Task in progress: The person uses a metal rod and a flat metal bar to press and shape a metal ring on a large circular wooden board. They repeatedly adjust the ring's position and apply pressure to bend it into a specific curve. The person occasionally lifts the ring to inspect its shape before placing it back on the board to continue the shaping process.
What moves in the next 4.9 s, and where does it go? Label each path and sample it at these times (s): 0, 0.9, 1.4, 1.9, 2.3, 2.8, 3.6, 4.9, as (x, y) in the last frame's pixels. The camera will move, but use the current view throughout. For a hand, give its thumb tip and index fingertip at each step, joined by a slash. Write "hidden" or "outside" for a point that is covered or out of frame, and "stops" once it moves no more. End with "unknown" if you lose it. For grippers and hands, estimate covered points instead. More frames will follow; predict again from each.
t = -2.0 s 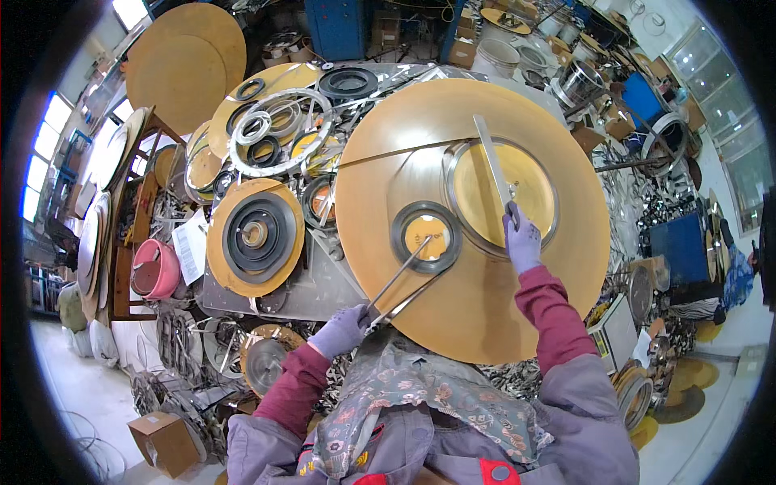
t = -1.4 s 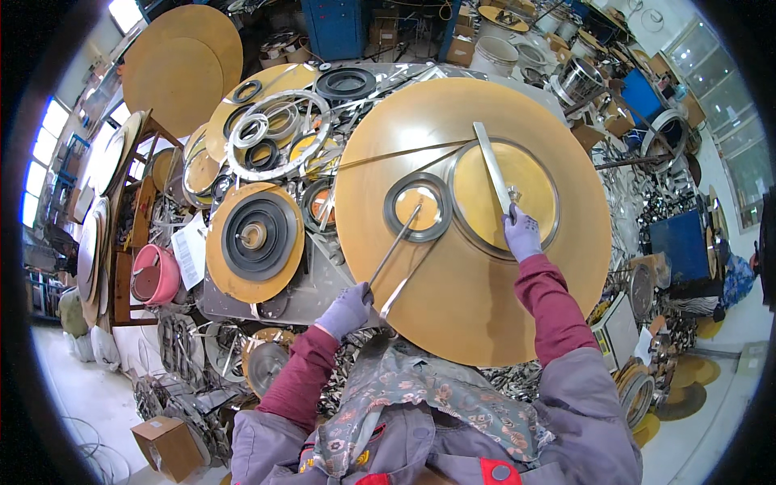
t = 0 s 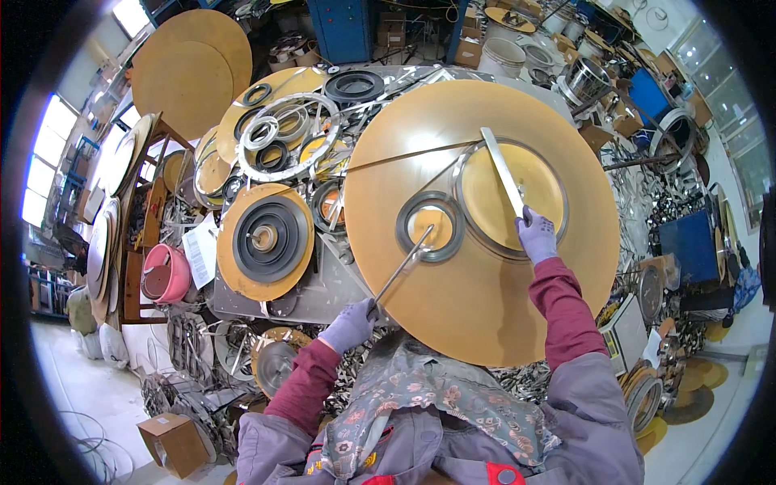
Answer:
left hand: (374, 314)/(372, 311) (373, 311)/(374, 304) (380, 313)/(379, 305) (378, 317)/(375, 311) (379, 316)/(377, 311) (378, 319)/(378, 313) (378, 320)/(376, 316) (381, 328)/(381, 321)

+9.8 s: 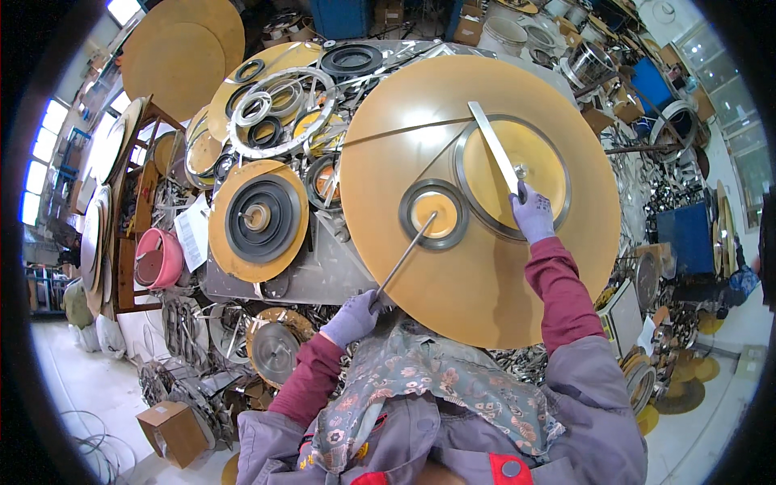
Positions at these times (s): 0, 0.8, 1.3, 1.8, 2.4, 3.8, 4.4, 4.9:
thin metal rod: (405, 255) (406, 256) (406, 256) (407, 257) (410, 261) (408, 266) (413, 263) (418, 245)
flat metal bar: (497, 152) (499, 153) (497, 153) (497, 153) (500, 152) (288, 286) (223, 230) (262, 179)
small metal strip coil with orange hub: (433, 215) (433, 215) (432, 215) (434, 216) (438, 220) (423, 184) (422, 196) (421, 205)
left hand: (378, 305)/(377, 304) (379, 305)/(376, 304) (381, 307)/(378, 305) (382, 308)/(378, 306) (384, 309)/(381, 309) (403, 294)/(402, 285) stops
right hand: (513, 195)/(521, 187) (514, 197)/(522, 187) (513, 198)/(521, 188) (513, 196)/(520, 188) (514, 197)/(521, 188) (301, 272)/(291, 271) (227, 221)/(223, 224) (271, 194)/(263, 175)

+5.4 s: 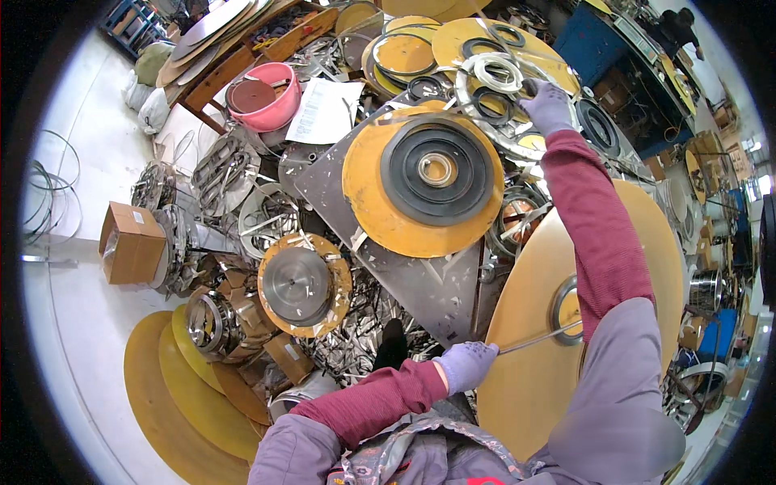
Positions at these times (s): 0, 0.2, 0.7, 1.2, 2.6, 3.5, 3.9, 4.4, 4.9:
thin metal rod: (536, 339) (534, 339) (521, 348) (501, 362) (505, 334) (511, 348) (516, 335) (517, 326) (517, 327)
flat metal bar: (519, 70) (472, 102) (435, 95) (423, 102) (591, 445) (571, 394) (630, 321) stops
small metal strip coil with orange hub: (569, 310) (566, 313) (583, 306) (598, 299) (555, 331) (557, 340) (561, 326) (564, 319) (565, 319)
left hand: (481, 365)/(485, 355) (480, 367)/(483, 356) (475, 371)/(479, 362) (464, 378)/(474, 364) (449, 349)/(447, 342) (453, 361)/(450, 356) (456, 354)/(454, 349) (459, 342)/(457, 339) (459, 340)/(457, 335)
right hand: (515, 97)/(519, 84) (478, 105)/(473, 96) (459, 103)/(441, 93) (442, 101)/(435, 98) (578, 472)/(571, 465) (601, 361)/(593, 352) (610, 352)/(616, 347) stops

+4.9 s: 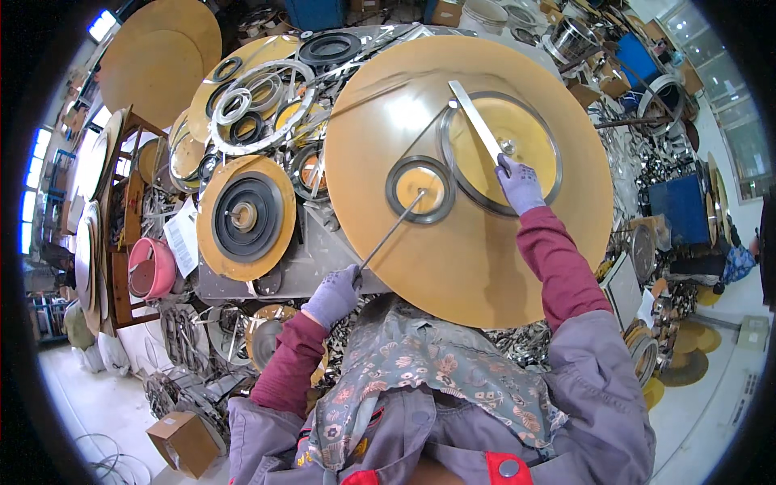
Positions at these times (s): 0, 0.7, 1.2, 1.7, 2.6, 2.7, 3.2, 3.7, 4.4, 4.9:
thin metal rod: (390, 232) (399, 232) (412, 257) (415, 249) (394, 233) (394, 234) (395, 249) (408, 252) (394, 233) (392, 229)
flat metal bar: (480, 129) (487, 134) (242, 147) (299, 123) (637, 161) (641, 172) (509, 134) (477, 124) (644, 195) (564, 164)
small metal strip coil with orange hub: (420, 189) (423, 189) (421, 212) (427, 196) (420, 192) (420, 191) (419, 207) (433, 211) (418, 188) (417, 182)
left hand: (359, 282)/(356, 280) (368, 285)/(368, 282) (388, 302)/(388, 295) (388, 304)/(385, 296) (362, 282)/(359, 280) (360, 283)/(358, 281) (360, 300)/(358, 296) (375, 302)/(371, 298) (367, 287)/(366, 280) (371, 285)/(371, 277)
right hand: (499, 167)/(502, 161) (514, 177)/(517, 165) (285, 146)/(278, 142) (351, 113)/(344, 112) (645, 173)/(638, 154) (649, 181)/(647, 172) (550, 161)/(547, 149) (526, 144)/(515, 140) (641, 196)/(643, 190) (562, 212)/(565, 199)

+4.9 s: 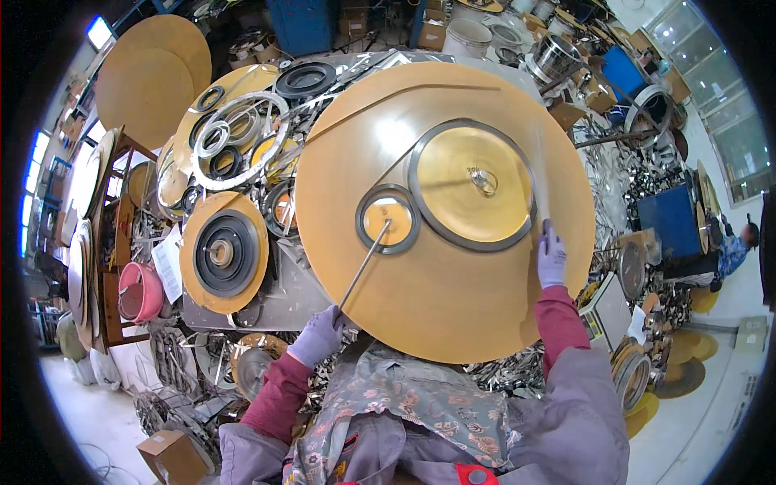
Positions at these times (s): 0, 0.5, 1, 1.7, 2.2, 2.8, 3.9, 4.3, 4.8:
thin metal rod: (363, 267) (367, 275) (363, 273) (352, 273) (359, 281) (367, 272) (366, 274) (369, 281) (369, 291)
flat metal bar: (542, 192) (533, 199) (515, 94) (617, 221) (459, 168) (461, 161) (527, 185) (470, 152) (458, 153)
small metal strip coil with orange hub: (387, 219) (391, 229) (388, 225) (381, 229) (384, 237) (392, 229) (389, 228) (393, 237) (395, 246)
left hand: (342, 322)/(342, 314) (343, 330)/(344, 320) (339, 326)/(339, 321) (324, 325)/(323, 323) (335, 332)/(333, 330) (342, 321)/(341, 317) (343, 326)/(343, 321) (343, 332)/(342, 330) (344, 341)/(339, 338)
right hand: (540, 241)/(544, 228) (542, 253)/(546, 238) (542, 101)/(530, 91) (639, 224)/(626, 211) (487, 216)/(489, 200) (481, 202)/(485, 193) (528, 226)/(534, 217) (487, 192)/(491, 185) (475, 193)/(479, 184)

